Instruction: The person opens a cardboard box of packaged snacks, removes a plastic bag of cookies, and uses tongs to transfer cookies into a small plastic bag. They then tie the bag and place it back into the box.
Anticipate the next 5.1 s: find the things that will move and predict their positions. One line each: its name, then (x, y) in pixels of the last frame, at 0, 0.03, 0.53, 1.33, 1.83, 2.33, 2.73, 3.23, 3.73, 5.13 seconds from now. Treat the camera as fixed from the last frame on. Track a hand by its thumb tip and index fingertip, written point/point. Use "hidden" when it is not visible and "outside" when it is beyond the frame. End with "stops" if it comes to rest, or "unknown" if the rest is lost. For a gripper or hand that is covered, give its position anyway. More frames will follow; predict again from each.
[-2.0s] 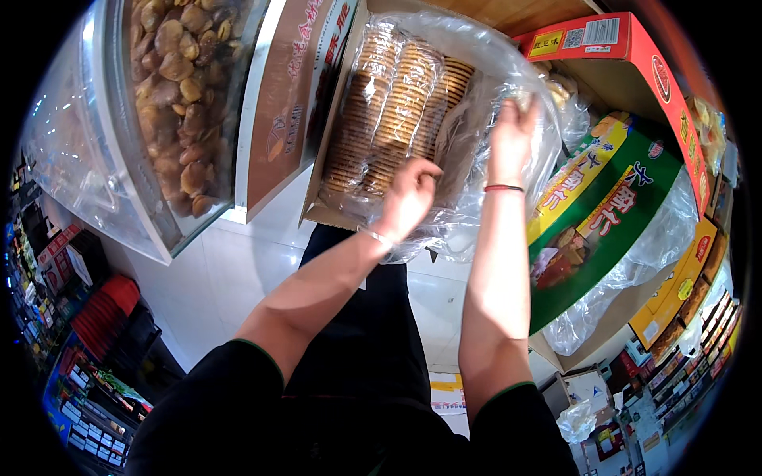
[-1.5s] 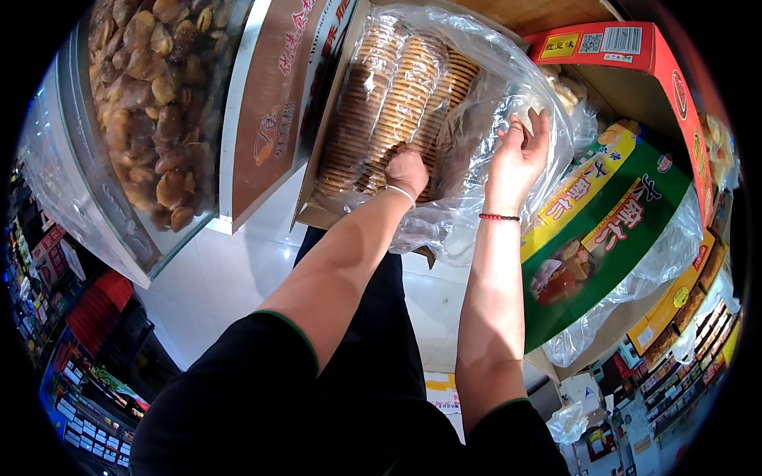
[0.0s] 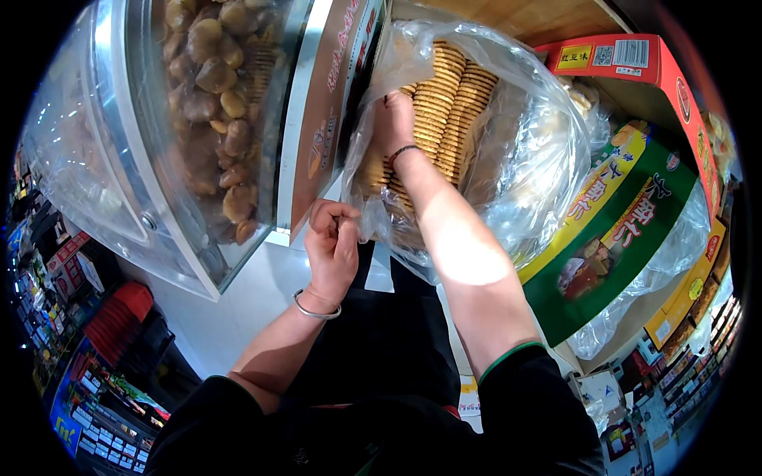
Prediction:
clear plastic liner with stacked crackers: (464, 143) (465, 142) (473, 135) (467, 143) (457, 150) (447, 146) (461, 152) (481, 152) (468, 151) (468, 151)
left hand: (348, 216)/(355, 216) (347, 218)/(354, 217) (414, 205)/(414, 192) (403, 68)/(404, 48) (420, 40)/(407, 23) (406, 235)/(404, 231) (436, 86)/(439, 102) (448, 5)/(457, 13) (505, 228)/(514, 215) (584, 386)/(584, 388)
right hand: (375, 97)/(374, 103) (372, 97)/(371, 103) (357, 94)/(355, 87) (344, 234)/(339, 225) (397, 182)/(411, 172) (409, 273)/(407, 272) (519, 77)/(493, 80) (593, 123)/(562, 100) (563, 132)/(559, 129) (560, 457)/(587, 444)

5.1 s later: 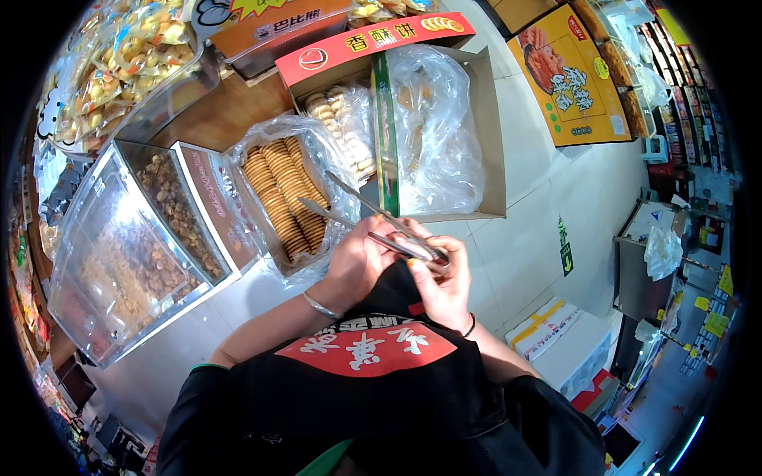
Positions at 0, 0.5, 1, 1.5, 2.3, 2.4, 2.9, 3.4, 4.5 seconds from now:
metal tongs: (375, 223) (464, 149) (496, 138) (576, 132) (430, 127) (403, 115) (479, 168) (459, 151) (417, 122)
cardboard box with green lid: (438, 137) (441, 140) (438, 145) (433, 150) (432, 149) (426, 147) (433, 150) (436, 143) (435, 139)
clear plastic liner with a few cookies: (433, 131) (435, 123) (437, 124) (444, 130) (448, 130) (447, 127) (454, 136) (451, 125) (466, 126)
left hand: (373, 219)/(393, 220) (441, 177)/(437, 166) (426, 140)/(432, 122) (401, 137)/(396, 132) (453, 211)/(446, 215) (452, 211)/(445, 216) (466, 222)/(461, 217) (466, 218)/(465, 206) (84, 56)/(75, 81)
right hand: (413, 264)/(428, 240) (457, 199)/(460, 193) (487, 144)/(484, 152) (565, 152)/(563, 157) (426, 139)/(431, 148) (409, 140)/(414, 144) (507, 191)/(509, 181) (481, 172)/(484, 163) (428, 204)/(429, 201)

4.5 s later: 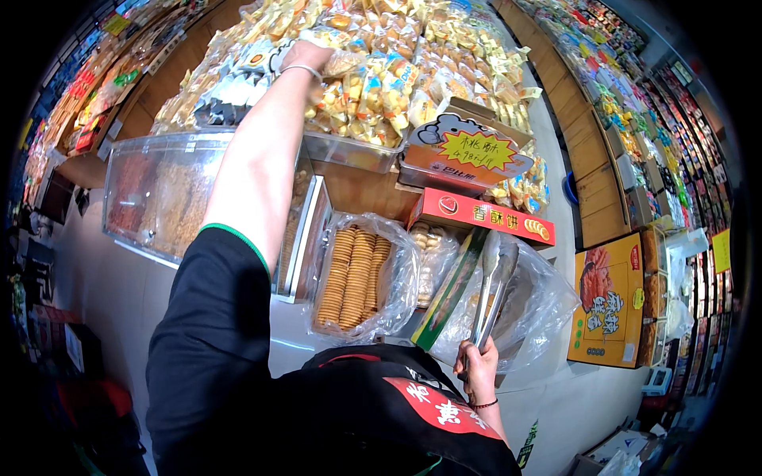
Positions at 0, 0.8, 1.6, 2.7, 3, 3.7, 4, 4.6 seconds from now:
metal tongs: (491, 292) (560, 274) (538, 285) (567, 322) (588, 336) (582, 337) (548, 294) (532, 277)
small clear bag of cookies: (327, 50) (443, 236) (474, 329) (465, 333) (467, 335) (474, 326) (474, 336) (471, 328)
left hand: (333, 50)/(309, 55) (415, 200)/(421, 194) (496, 325)/(502, 306) (486, 322)/(487, 310) (480, 334)/(481, 324) (493, 302)/(491, 318) (487, 307)/(482, 323) (479, 319)/(479, 314)
right hand: (466, 344)/(468, 342) (497, 282)/(498, 276) (493, 315)/(491, 313) (529, 321)/(525, 322) (565, 327)/(561, 327) (568, 325)/(561, 323) (511, 314)/(512, 306) (494, 323)/(504, 311)

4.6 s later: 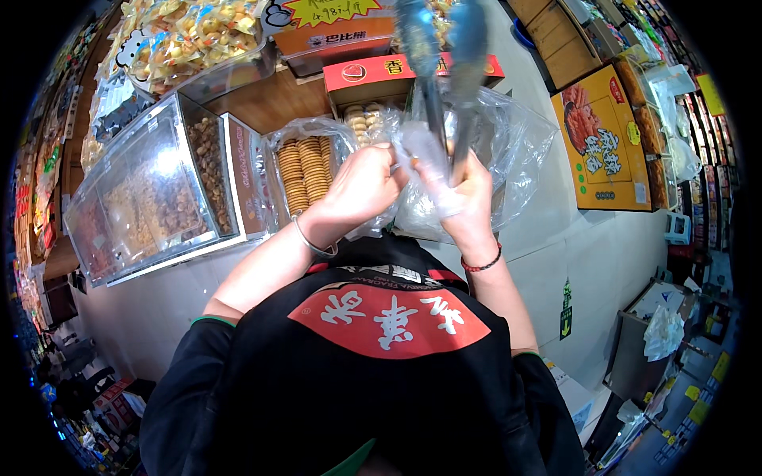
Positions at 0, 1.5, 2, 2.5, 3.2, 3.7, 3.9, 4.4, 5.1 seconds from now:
metal tongs: (446, 95) (483, 105) (468, 98) (455, 107) (447, 104) (472, 111) (471, 110) (467, 106) (493, 111)
small clear bag of cookies: (399, 184) (404, 190) (414, 183) (414, 191) (403, 180) (419, 187) (418, 186) (416, 183) (432, 174)
left hand: (409, 171)/(409, 166) (418, 158)/(427, 141) (427, 162)/(433, 151) (427, 172)/(420, 158) (411, 162)/(413, 150) (421, 168)/(418, 156) (419, 169)/(419, 158) (411, 177)/(405, 167) (436, 180)/(422, 172)
right hand: (420, 168)/(430, 149) (437, 149)/(437, 146) (443, 156)/(447, 143) (436, 165)/(441, 149) (429, 163)/(438, 139) (440, 154)/(445, 138) (439, 154)/(447, 137) (436, 160)/(442, 142) (455, 151)/(462, 133)

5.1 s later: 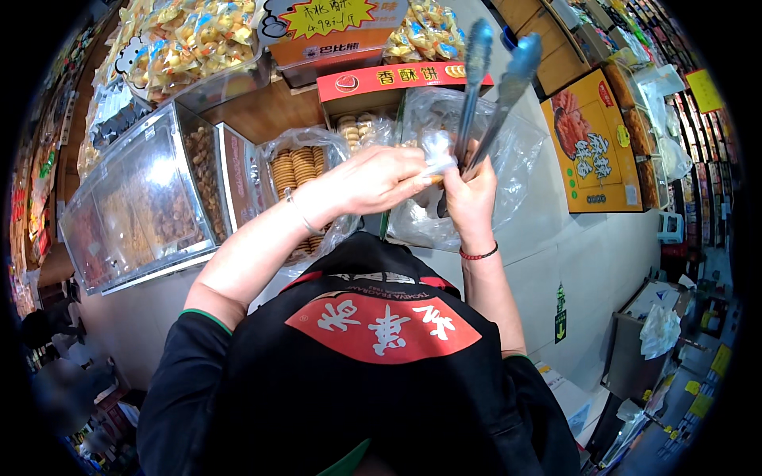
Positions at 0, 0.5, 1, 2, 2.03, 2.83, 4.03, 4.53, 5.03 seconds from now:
metal tongs: (481, 119) (514, 146) (578, 150) (606, 170) (606, 171) (601, 163) (584, 155) (472, 124) (503, 111)
small clear bag of cookies: (423, 181) (430, 167) (461, 121) (461, 185) (461, 184) (456, 187) (421, 160) (386, 160) (395, 166)
left hand: (427, 186)/(414, 180) (445, 116)/(422, 156) (392, 49)/(413, 84) (398, 184)/(385, 177) (398, 183)/(387, 177) (362, 132)/(377, 131) (308, 105)/(319, 114) (284, 86)/(296, 99) (320, 169)/(321, 168)
right hand: (445, 159)/(452, 141) (476, 160)/(470, 147) (533, 153)/(543, 133) (596, 170)/(600, 141) (600, 172)/(602, 142) (600, 176)/(596, 146) (558, 152)/(555, 141) (467, 169)/(475, 165) (491, 97)/(469, 96)

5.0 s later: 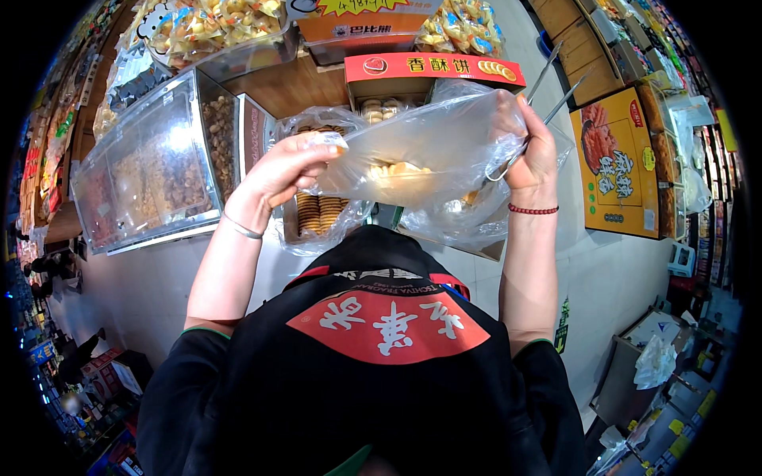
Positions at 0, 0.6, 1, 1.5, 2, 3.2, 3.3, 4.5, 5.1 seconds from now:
metal tongs: (536, 113) (534, 104) (480, 193) (463, 195) (467, 192) (462, 177) (464, 178) (442, 127) (463, 163)
small clear bag of cookies: (417, 155) (418, 133) (399, 142) (399, 124) (400, 120) (409, 122) (408, 123) (403, 140) (398, 132)
round golden cookies: hidden (473, 168) (473, 168) (473, 168) (473, 168) (475, 160) (475, 159) (398, 132) (398, 142)
left hand: (337, 149)/(338, 148) (352, 103)/(371, 115) (297, 104)/(317, 92) (310, 95)/(327, 84) (323, 98)/(338, 91) (349, 110)/(363, 112) (351, 110)/(365, 112) (365, 121)/(380, 123) (343, 112)/(357, 109)
right hand: (524, 97)/(502, 93) (506, 99)/(503, 100) (470, 181)/(470, 193) (457, 188)/(453, 195) (458, 190)/(455, 195) (457, 176)/(452, 181) (457, 179)/(452, 183) (490, 138)/(473, 120) (488, 200)/(489, 192)

